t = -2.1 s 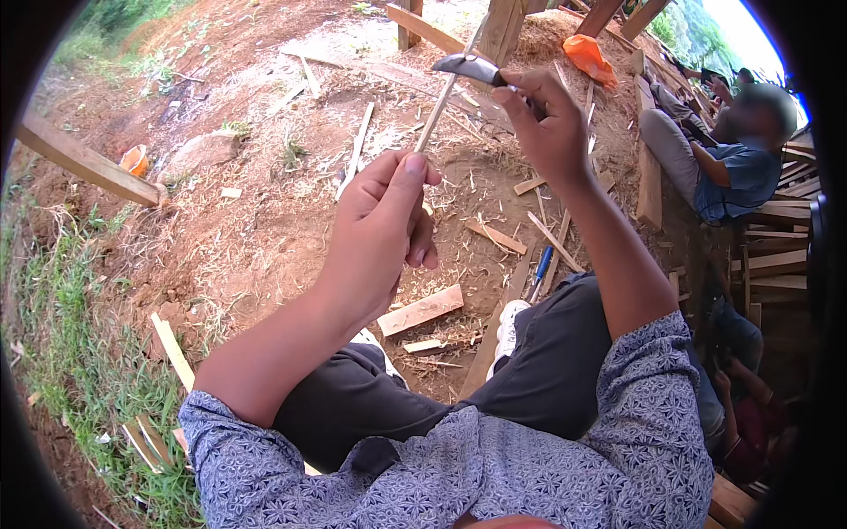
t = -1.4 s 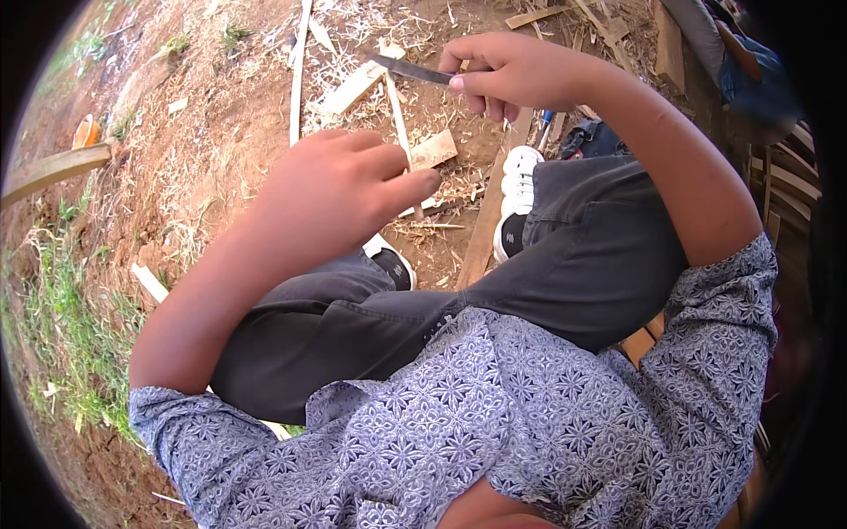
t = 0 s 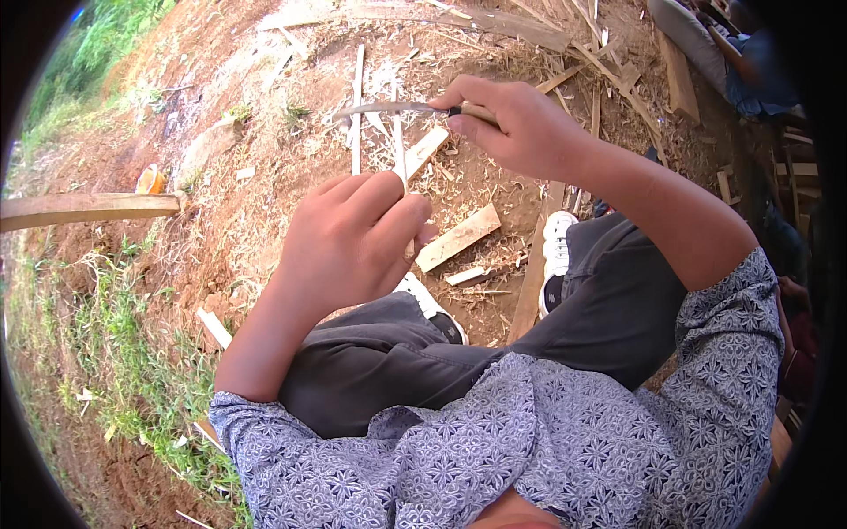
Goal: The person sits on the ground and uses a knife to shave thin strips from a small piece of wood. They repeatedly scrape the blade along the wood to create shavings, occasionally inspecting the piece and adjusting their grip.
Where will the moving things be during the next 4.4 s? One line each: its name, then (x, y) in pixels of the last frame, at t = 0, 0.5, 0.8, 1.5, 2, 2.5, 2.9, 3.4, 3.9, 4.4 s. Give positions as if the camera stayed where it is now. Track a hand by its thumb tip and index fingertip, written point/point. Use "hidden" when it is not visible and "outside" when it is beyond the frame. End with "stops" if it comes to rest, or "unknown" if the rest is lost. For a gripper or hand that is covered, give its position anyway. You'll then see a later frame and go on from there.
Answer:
curved knife: (423, 107) (436, 55) (442, 89) (499, 34) (480, 60) (461, 81) (460, 84) (464, 71) (492, 66) (508, 132)
thin wooden stick: (400, 152) (408, 77) (421, 44) (472, 106) (422, 142) (433, 187) (432, 190) (448, 184) (465, 136) (400, 239)
left hand: (420, 231)/(411, 217) (410, 184)/(378, 108) (396, 145)/(409, 108) (446, 172)/(457, 137) (418, 146)/(439, 162) (434, 156)/(455, 170) (443, 159)/(454, 174) (437, 155)/(477, 159) (442, 187)/(451, 175) (416, 263)/(416, 261)
right hand: (460, 123)/(446, 108) (473, 92)/(466, 65) (467, 123)/(468, 101) (476, 85)/(495, 108) (460, 115)/(464, 109) (451, 137)/(455, 137) (452, 136)/(456, 139) (454, 115)/(458, 119) (494, 91)/(512, 104) (524, 147)/(523, 141)

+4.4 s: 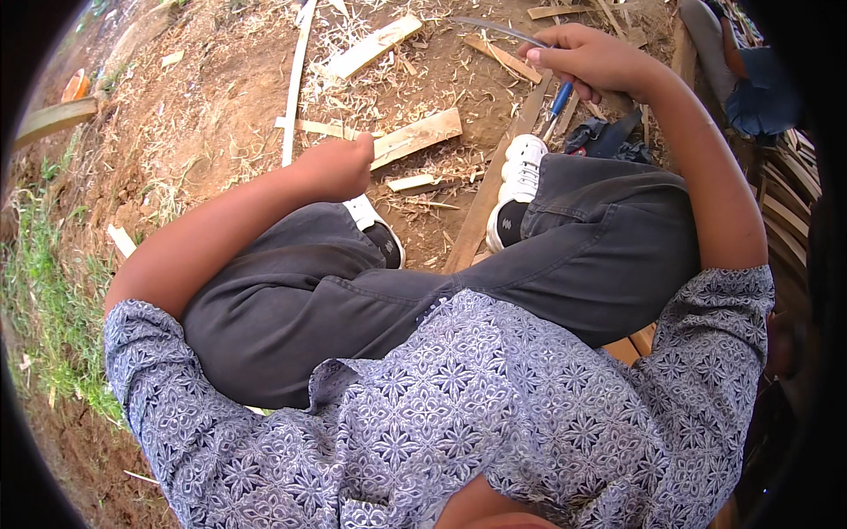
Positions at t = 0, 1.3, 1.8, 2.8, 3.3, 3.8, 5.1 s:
curved knife: (516, 34) (517, 30) (530, 68) (402, 150) (414, 141) (396, 150) hidden
thin wooden stick: (344, 131) hidden hidden (394, 144) (406, 134) (407, 138) hidden
left hand: (360, 161)/(359, 159) (389, 152)/(399, 152) (378, 182)/(379, 170) (366, 151)/(364, 145) (373, 140)/(366, 135) (381, 153)/(376, 150) (382, 150)/(379, 144)
right hand: (534, 55)/(528, 50) (535, 50)/(542, 64) (540, 88)/(542, 69) (413, 166)/(411, 155) (426, 157)/(423, 149) (403, 161)/(404, 155) (398, 161)/(402, 162)

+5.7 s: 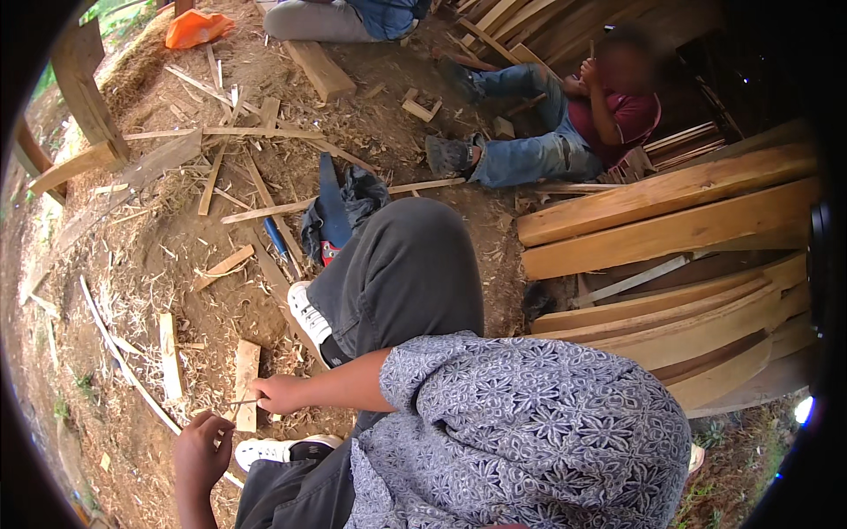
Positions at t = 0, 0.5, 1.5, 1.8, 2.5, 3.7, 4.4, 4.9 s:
curved knife: (249, 401) (256, 400) (238, 414) (247, 411) (242, 406) (271, 387) (240, 407) (240, 406)
left hand: (227, 434)/(227, 432) (245, 440)/(244, 437) (228, 438)/(225, 439) (234, 443)/(232, 443) (232, 441)/(231, 441) (228, 444)/(226, 444) stops
right hand: (260, 404)/(260, 398) (270, 405)/(267, 398) (247, 415)/(255, 412) (258, 412)/(264, 406) (253, 408)/(259, 404) (275, 391)/(286, 385) (247, 409)/(261, 407) (249, 406)/(263, 403)

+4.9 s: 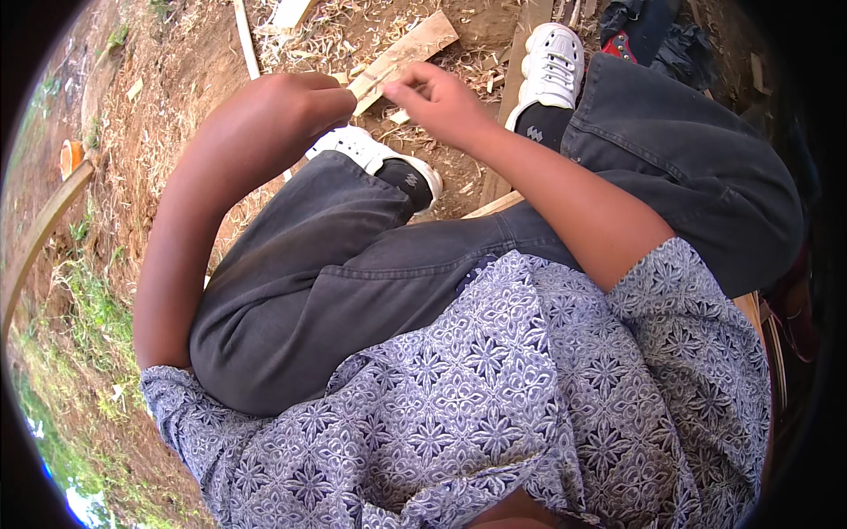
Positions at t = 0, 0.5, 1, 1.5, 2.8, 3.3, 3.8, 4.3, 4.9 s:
curved knife: (375, 81) (440, 91) (372, 86) (360, 87) (432, 93) (373, 79) (395, 70) (389, 74) (378, 75)
thin wooden stick: (365, 91) (371, 85) (366, 88) (369, 82) (356, 77) (356, 79) (342, 76) (353, 75) (348, 74)
left hand: (327, 120)/(328, 115) (324, 116)/(320, 113) (328, 118)/(318, 113) (327, 110)/(313, 105) (312, 101)/(294, 100) (317, 98)/(301, 98) (300, 91)/(283, 93) (314, 92)/(297, 91) (310, 90)/(292, 93)
right hand: (389, 90)/(407, 97) (435, 94)/(451, 99) (391, 95)/(409, 98) (371, 97)/(389, 102) (439, 97)/(456, 101) (384, 92)/(400, 94) (412, 86)/(425, 88) (418, 90)/(432, 91) (408, 88)/(423, 87)

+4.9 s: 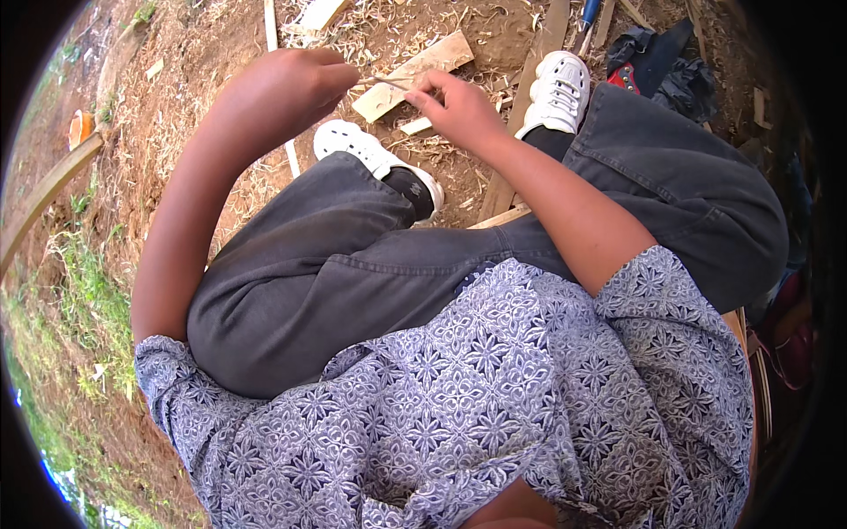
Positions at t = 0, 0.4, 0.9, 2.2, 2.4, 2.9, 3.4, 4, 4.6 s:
curved knife: (396, 86) (374, 84) (411, 78) (413, 77) (390, 84) (410, 77) (450, 99) (451, 98) (412, 77)
right hand: (422, 101)/(436, 102) (390, 95)/(406, 97) (425, 92)/(439, 95) (427, 90)/(442, 93) (401, 95)/(416, 97) (421, 89)/(436, 94) (454, 103)/(469, 107) (464, 105)/(474, 110) (423, 87)/(437, 95)

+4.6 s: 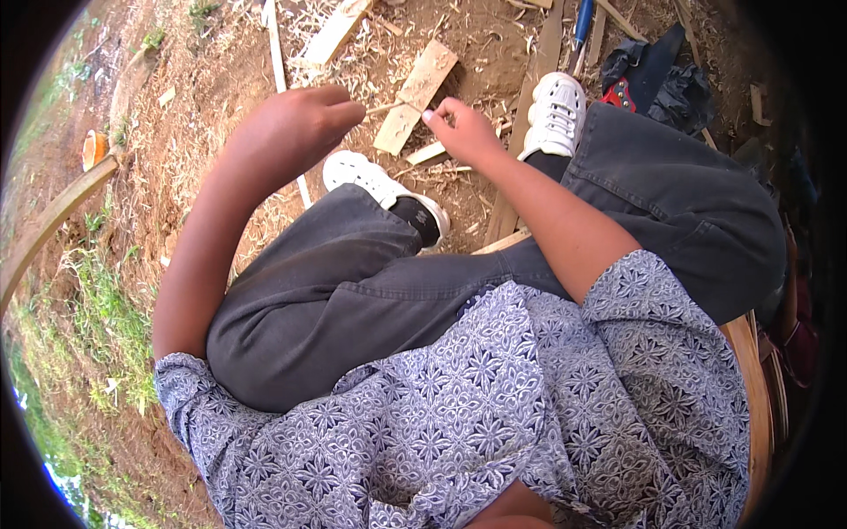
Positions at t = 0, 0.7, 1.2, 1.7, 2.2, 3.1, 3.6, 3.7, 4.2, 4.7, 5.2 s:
curved knife: (414, 107) (391, 120) (425, 96) (380, 97) (384, 107) (382, 100) (458, 103) (443, 88) (459, 102) (404, 97) (417, 100)
thin wooden stick: (380, 108) (378, 123) (376, 109) (367, 95) (377, 108) (372, 100) (378, 96) (376, 97) (387, 96) (379, 97) (387, 98)
left hand: (340, 124)/(326, 126) (340, 140)/(331, 138) (327, 131)/(329, 128) (326, 122)/(319, 121) (332, 130)/(329, 127) (336, 120)/(331, 117) (328, 117)/(322, 117) (328, 117)/(320, 118) (342, 113)/(336, 112) stops
right hand: (425, 117)/(439, 124) (401, 128)/(418, 134) (438, 110)/(452, 118) (396, 110)/(405, 116) (397, 117)/(413, 122) (399, 112)/(414, 117) (462, 112)/(474, 117) (452, 104)/(463, 108) (460, 110)/(473, 117) (428, 112)/(445, 115) (429, 110)/(444, 113)

